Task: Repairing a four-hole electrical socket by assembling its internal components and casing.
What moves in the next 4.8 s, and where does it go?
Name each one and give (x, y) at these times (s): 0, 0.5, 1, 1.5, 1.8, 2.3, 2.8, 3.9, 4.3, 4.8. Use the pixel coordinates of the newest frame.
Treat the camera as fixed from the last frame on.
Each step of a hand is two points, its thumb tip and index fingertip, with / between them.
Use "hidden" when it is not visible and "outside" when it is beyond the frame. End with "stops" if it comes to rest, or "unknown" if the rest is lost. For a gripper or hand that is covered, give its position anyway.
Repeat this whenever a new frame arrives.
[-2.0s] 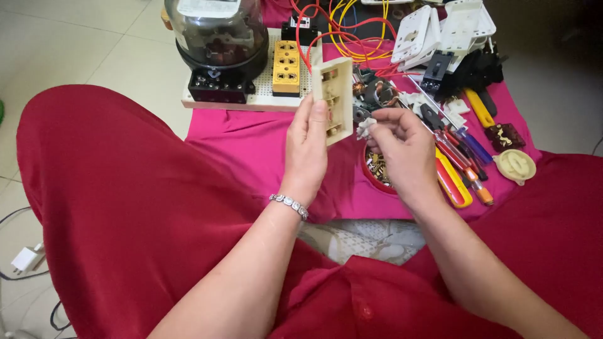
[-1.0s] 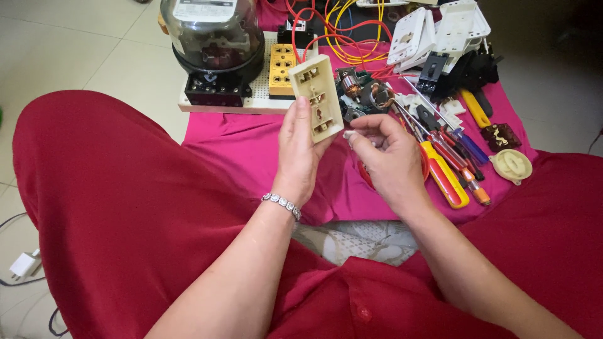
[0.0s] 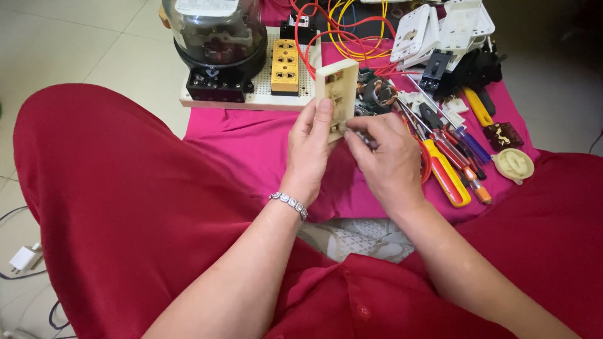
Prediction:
cream plastic socket casing: (337, 98) (339, 98) (335, 95) (338, 102) (328, 104) (318, 99) (338, 111) (336, 117) (335, 118) (345, 119)
crumpled white tissue wad: (351, 133) (351, 134) (342, 140) (342, 144) (339, 136) (335, 136) (340, 148) (344, 140) (344, 142) (349, 135)
left hand: (327, 103)/(328, 92) (329, 102)/(328, 90) (325, 105)/(326, 95) (329, 114)/(332, 102) (315, 106)/(318, 97) (302, 97)/(313, 92) (326, 112)/(331, 108) (314, 110)/(336, 114) (317, 110)/(332, 109) (328, 113)/(344, 111)
right hand: (348, 137)/(347, 124) (345, 140)/(345, 128) (334, 146)/(331, 138) (333, 147)/(335, 140) (341, 141)/(344, 134) (342, 143)/(338, 135) (338, 150)/(335, 148) (335, 143)/(338, 137) (332, 146)/(332, 137) (339, 138)/(340, 132)

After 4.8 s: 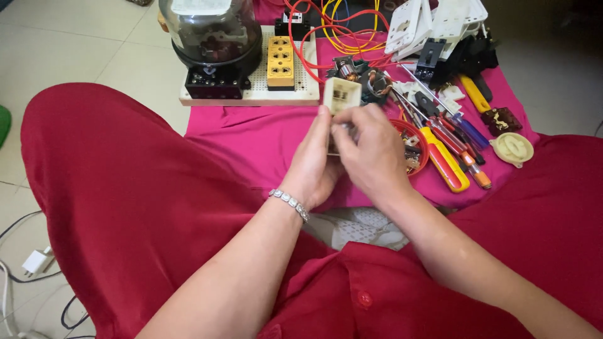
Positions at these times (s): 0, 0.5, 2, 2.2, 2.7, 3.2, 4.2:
cream plastic socket casing: (340, 111) (336, 114) (362, 131) (362, 133) stops
crumpled white tissue wad: (345, 127) (347, 115) (363, 103) (364, 102) hidden hidden (365, 107)
left hand: (323, 106)/(340, 104) (316, 100)/(333, 102) (349, 114)/(351, 102) (354, 116)/(351, 103) (370, 122)/(355, 103) (363, 122)/(354, 107) (359, 120)/(358, 111)
right hand: (335, 131)/(335, 124) (350, 115)/(351, 107) (364, 108)/(369, 100) (367, 106)/(372, 103) (377, 107)/(382, 108) (371, 113)/(374, 110) (368, 113)/(368, 107)

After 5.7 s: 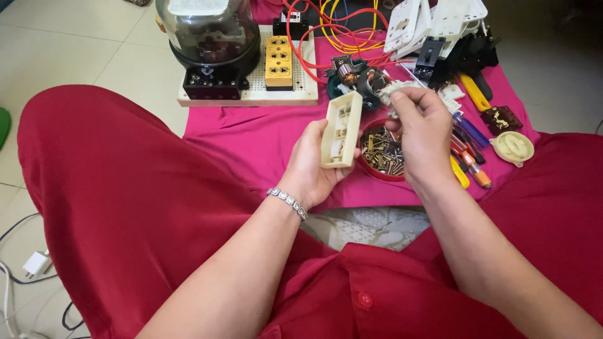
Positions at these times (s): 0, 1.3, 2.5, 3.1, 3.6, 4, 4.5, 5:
crumpled white tissue wad: (394, 93) (340, 111) (339, 115) (334, 120) (338, 117) (337, 118) (344, 112) (360, 96)
left hand: (323, 118)/(344, 123) (323, 107)/(345, 126) (328, 105)/(349, 118) (322, 105)/(339, 113) (318, 106)/(337, 114) (317, 105)/(336, 115) (329, 103)/(338, 113) (365, 128)/(353, 113)
right hand: (398, 95)/(397, 93) (349, 117)/(348, 110) (347, 118)/(348, 111) (339, 123)/(338, 117) (345, 121)/(346, 115) (346, 121)/(346, 115) (354, 117)/(354, 112) (369, 103)/(367, 95)

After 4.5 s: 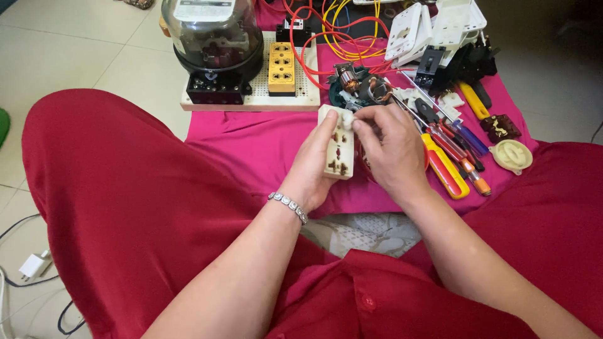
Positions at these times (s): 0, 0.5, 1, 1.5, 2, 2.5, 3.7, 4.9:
cream plastic socket casing: (337, 142) (346, 136) (345, 136) (345, 133) (344, 131) (347, 132) (339, 142) (339, 148)
crumpled white tissue wad: (347, 120) (363, 105) (367, 105) (356, 108) (357, 112) (362, 110) (358, 117) (347, 128)
left hand: (332, 111)/(340, 120) (368, 136)/(356, 121) (364, 135)/(358, 134) (362, 140)/(359, 140) (349, 144)/(351, 116) (350, 145)/(356, 117) (346, 125)/(341, 120) (335, 120)/(338, 128)
right hand: (356, 125)/(357, 120) (372, 111)/(370, 104) (370, 111)/(371, 106) (359, 115)/(359, 110) (362, 117)/(362, 112) (368, 113)/(368, 109) (360, 123)/(361, 119) (349, 134)/(351, 126)

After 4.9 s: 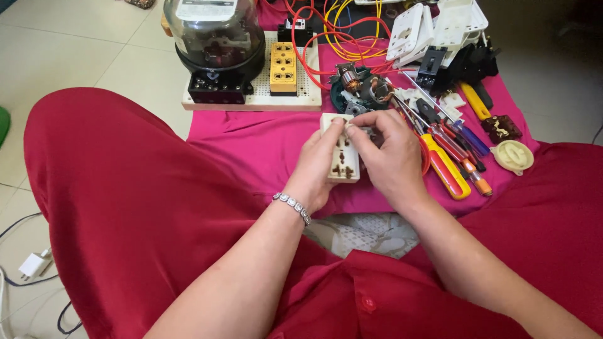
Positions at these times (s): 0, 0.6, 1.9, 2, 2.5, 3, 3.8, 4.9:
cream plastic socket casing: (340, 148) (332, 147) (322, 140) (322, 138) (322, 140) (320, 137) (312, 136) (315, 130)
crumpled white tissue wad: (349, 127) (343, 138) (329, 145) (332, 144) (330, 145) (322, 138) (319, 142) (326, 143)
left hand: (337, 119)/(339, 127) (313, 112)/(325, 127) (299, 104)/(317, 116) (297, 103)/(321, 117) (303, 103)/(317, 118) (295, 104)/(313, 114) (287, 109)/(311, 113) (293, 107)/(316, 113)
right hand: (350, 134)/(352, 125) (343, 139)/(346, 134) (331, 147)/(333, 142) (335, 147)/(337, 143) (333, 148)/(334, 143) (330, 149)/(326, 140) (324, 149)/(320, 136) (328, 147)/(325, 136)

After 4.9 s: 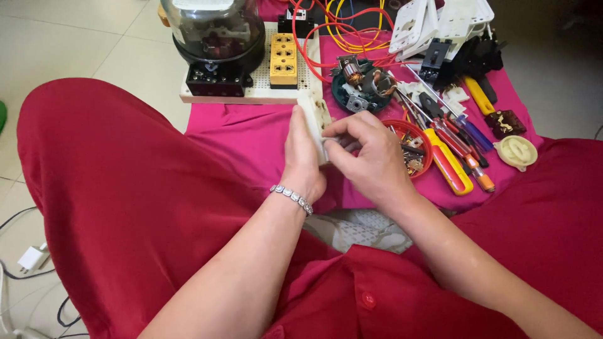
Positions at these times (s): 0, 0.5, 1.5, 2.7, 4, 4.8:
cream plastic socket casing: (316, 126) (325, 132) (334, 122) (345, 130) (331, 133) (307, 121)
crumpled white tissue wad: (327, 140) (335, 137) (344, 149) (352, 115) (346, 134) (366, 120)
left hand: (294, 103)/(317, 109) (305, 100)/(322, 110) (325, 105)/(331, 84) (337, 114)/(351, 96) (315, 100)/(326, 101) (278, 92)/(291, 96)
right hand: (330, 145)/(326, 133) (335, 142)/(334, 133) (341, 142)/(342, 137) (355, 116)/(356, 110) (346, 128)/(347, 123) (369, 113)/(368, 108)

